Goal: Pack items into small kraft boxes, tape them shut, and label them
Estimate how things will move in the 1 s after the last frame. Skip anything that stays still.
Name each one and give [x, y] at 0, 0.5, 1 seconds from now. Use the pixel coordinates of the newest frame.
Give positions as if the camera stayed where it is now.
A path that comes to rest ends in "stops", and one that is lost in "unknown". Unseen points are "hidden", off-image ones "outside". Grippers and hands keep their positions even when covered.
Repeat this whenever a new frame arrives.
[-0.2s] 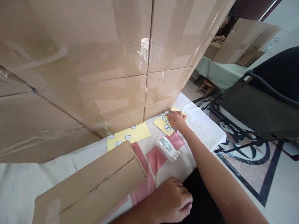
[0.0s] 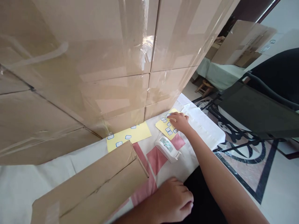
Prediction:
yellow sheet of blue-bordered labels: [169, 124] [175, 131] [174, 132]
small blue-bordered label sticker: [168, 115] [174, 120] [170, 116]

